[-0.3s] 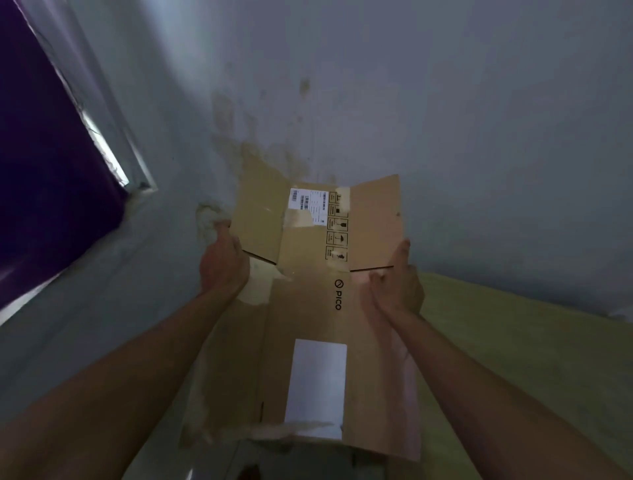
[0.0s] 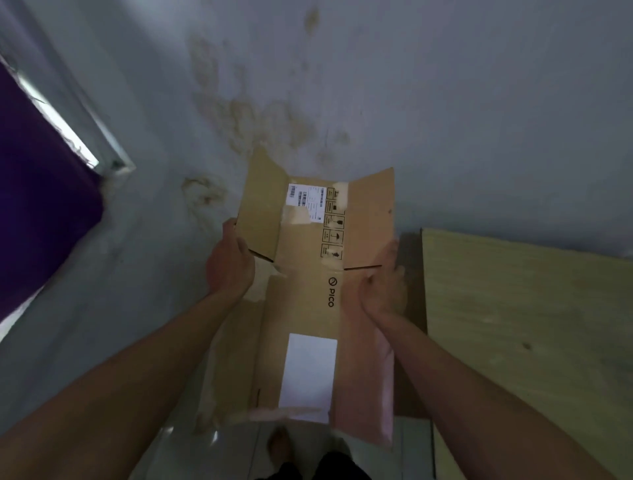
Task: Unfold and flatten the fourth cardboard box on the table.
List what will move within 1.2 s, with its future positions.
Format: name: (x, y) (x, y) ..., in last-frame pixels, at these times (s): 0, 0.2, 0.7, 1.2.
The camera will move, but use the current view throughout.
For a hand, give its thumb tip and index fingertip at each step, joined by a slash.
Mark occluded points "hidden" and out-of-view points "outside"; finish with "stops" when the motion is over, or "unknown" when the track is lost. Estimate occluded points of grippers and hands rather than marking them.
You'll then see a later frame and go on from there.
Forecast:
flattened brown PICO cardboard box: (306, 296) (303, 313) (296, 325) (293, 330)
left hand: (236, 239)/(234, 221) (244, 273)/(242, 251) (255, 301)/(254, 298) (264, 314)/(263, 308)
right hand: (373, 272)/(401, 239) (356, 294)/(384, 263) (336, 320)/(351, 299) (325, 335)/(331, 320)

